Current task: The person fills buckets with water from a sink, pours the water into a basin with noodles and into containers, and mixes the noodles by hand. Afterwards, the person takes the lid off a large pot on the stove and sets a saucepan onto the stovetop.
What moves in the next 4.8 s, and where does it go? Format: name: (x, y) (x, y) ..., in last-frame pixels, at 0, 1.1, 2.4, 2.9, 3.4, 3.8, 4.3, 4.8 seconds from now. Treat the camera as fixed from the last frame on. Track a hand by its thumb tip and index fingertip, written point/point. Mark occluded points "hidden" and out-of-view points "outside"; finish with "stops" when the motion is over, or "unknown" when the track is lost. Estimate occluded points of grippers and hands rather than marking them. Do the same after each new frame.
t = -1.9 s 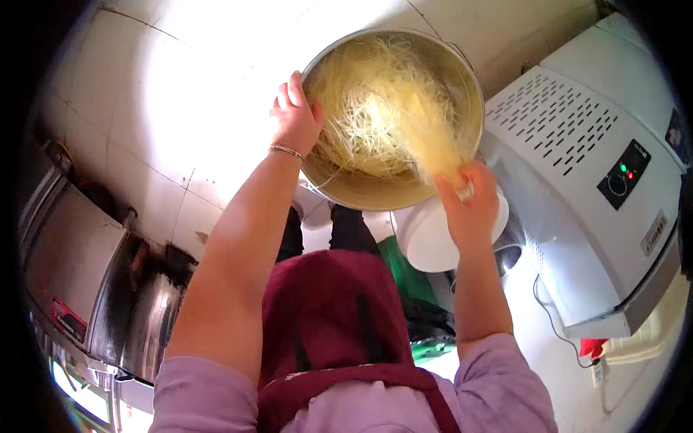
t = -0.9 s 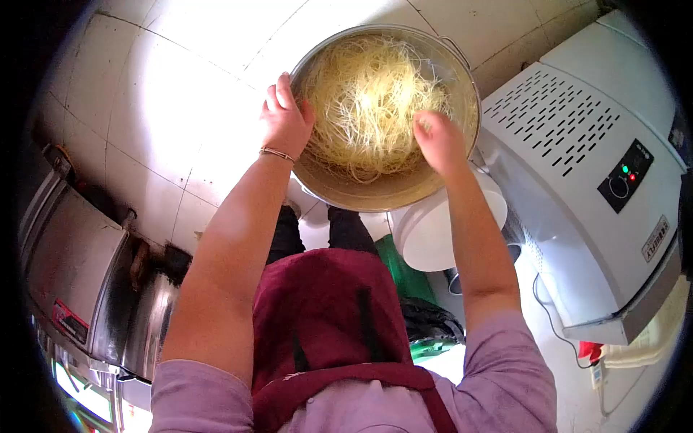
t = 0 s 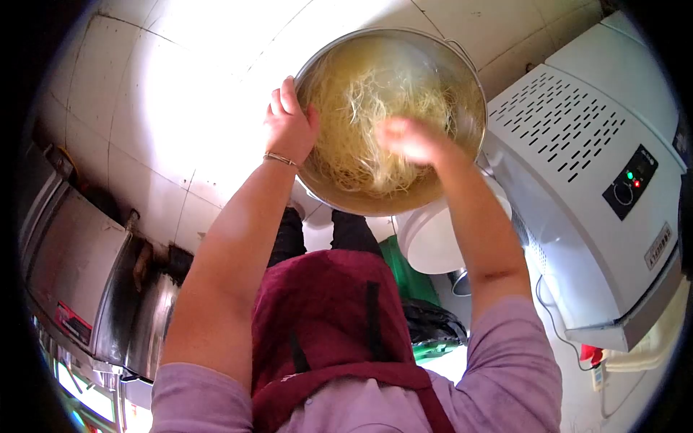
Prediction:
bunch of pale yellow noodles: (381, 128) (387, 126) (385, 114) (380, 107) (371, 121) (382, 117) (389, 117) (404, 110)
right hand: (383, 134)/(382, 128) (402, 165)/(399, 143) (371, 152)/(370, 147) (367, 118)/(372, 104) (367, 99)/(369, 84) (399, 127)/(408, 101) (341, 138)/(342, 134) (337, 138)/(342, 98)

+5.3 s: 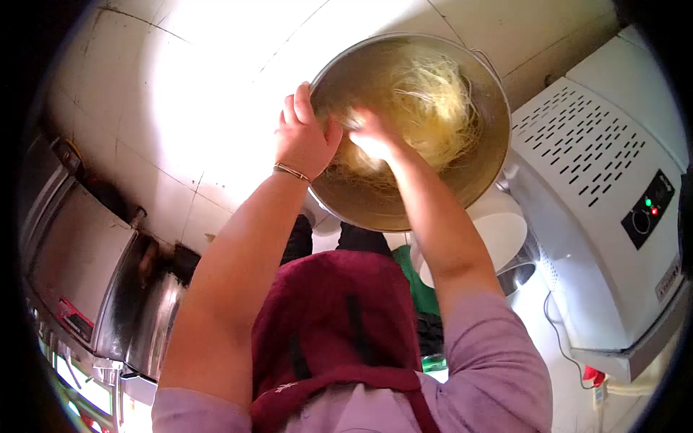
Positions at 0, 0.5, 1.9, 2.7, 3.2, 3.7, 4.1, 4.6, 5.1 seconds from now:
bunch of pale yellow noodles: (412, 119) (413, 123) (376, 135) (401, 127) (416, 142) (404, 140) stops
left hand: (331, 116)/(303, 83) (330, 118)/(302, 84) (325, 116)/(301, 82) (330, 119)/(303, 84) (211, 247)/(201, 224) (192, 334)/(189, 321) (177, 423)/(174, 409) outside outside
right hand: (355, 133)/(357, 112) (425, 148)/(445, 117) (393, 71)/(406, 75) (380, 171)/(380, 161) (499, 305)/(523, 261) (493, 405)/(523, 384) outside outside outside

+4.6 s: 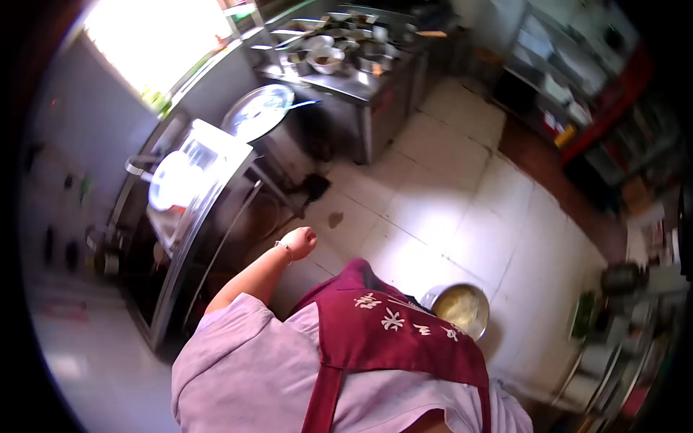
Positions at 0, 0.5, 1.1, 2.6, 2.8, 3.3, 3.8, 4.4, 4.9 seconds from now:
white plastic bucket with red-orange label: (175, 182) (175, 182) (174, 184) (180, 188) (183, 190) (188, 181) (201, 137) (358, 184) (449, 272)
left hand: (314, 240)/(312, 240) (244, 251)/(245, 249) (154, 206)/(150, 202) (156, 202)/(146, 198) (155, 200)/(155, 203) (152, 191)/(157, 195) (152, 137)/(159, 136) (318, 142)/(325, 147) (465, 252)/(456, 248)
right hand: (453, 330)/(453, 335) (431, 275)/(432, 275) (341, 204)/(344, 207) (158, 151)/(163, 151) (172, 146)/(179, 150) (184, 154)/(186, 155) (199, 113)/(206, 115) (384, 211)/(383, 212) (466, 318)/(463, 311)

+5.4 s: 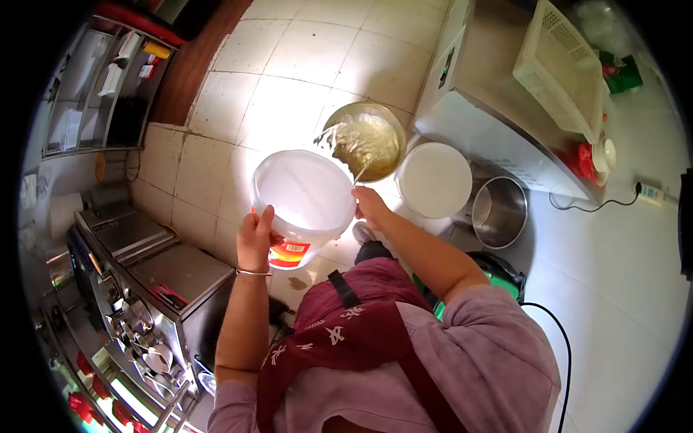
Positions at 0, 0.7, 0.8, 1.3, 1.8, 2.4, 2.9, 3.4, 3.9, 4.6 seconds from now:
white plastic bucket with red-orange label: (301, 207) (292, 196) (291, 193) (282, 182) (280, 183) (233, 323) outside outside outside outside
left hand: (268, 206)/(269, 224) (260, 167)/(275, 183) (262, 162)/(278, 176) (295, 137)/(306, 148) (289, 157)/(300, 158) (230, 368)/(237, 364) outside outside outside outside
right hand: (353, 193)/(346, 197) (340, 183)/(336, 186) (339, 181)/(337, 184) (338, 175)/(339, 177) (343, 168)/(337, 172) (249, 328)/(240, 302) outside/(261, 432) (282, 398)/(283, 393) (285, 362)/(288, 358) (315, 346)/(321, 346)

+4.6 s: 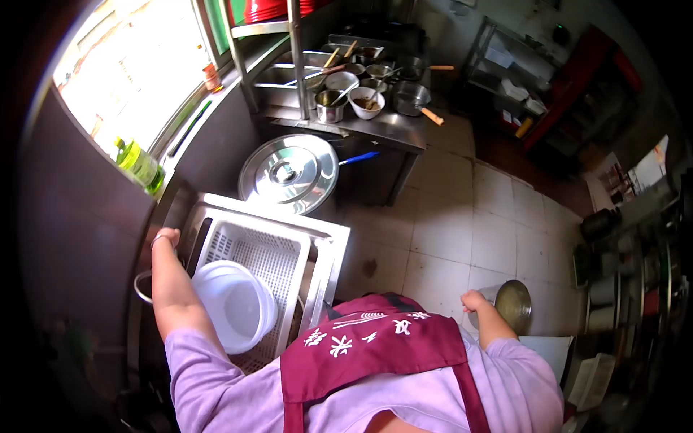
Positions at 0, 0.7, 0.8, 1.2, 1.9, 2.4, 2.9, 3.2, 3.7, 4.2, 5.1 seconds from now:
left hand: (178, 232)/(173, 235) (198, 233)/(195, 237) (195, 232)/(193, 233) (217, 206)/(218, 204) (222, 228)/(222, 222) (228, 267)/(230, 263) (231, 264)/(233, 260) (274, 307)/(279, 308) (292, 358)/(295, 361) (313, 394)/(313, 395) (279, 396)/(275, 395)
right hand: (462, 299)/(462, 304) (449, 295)/(449, 297) (452, 297)/(452, 299) (445, 280)/(445, 283) (239, 199)/(236, 195) (229, 202)/(230, 200) (244, 200)/(244, 198) (291, 231)/(291, 230) (296, 317)/(293, 318) (285, 334)/(285, 333) (292, 313)/(287, 314)

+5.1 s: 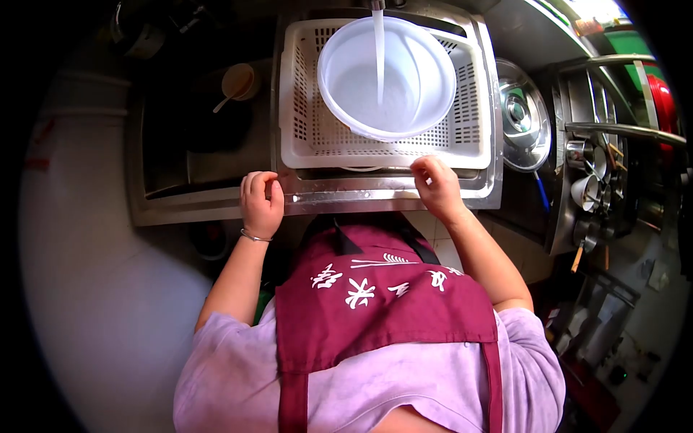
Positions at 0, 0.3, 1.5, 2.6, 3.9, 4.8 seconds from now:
right hand: (417, 175)/(416, 170) (450, 173)/(456, 157) unknown

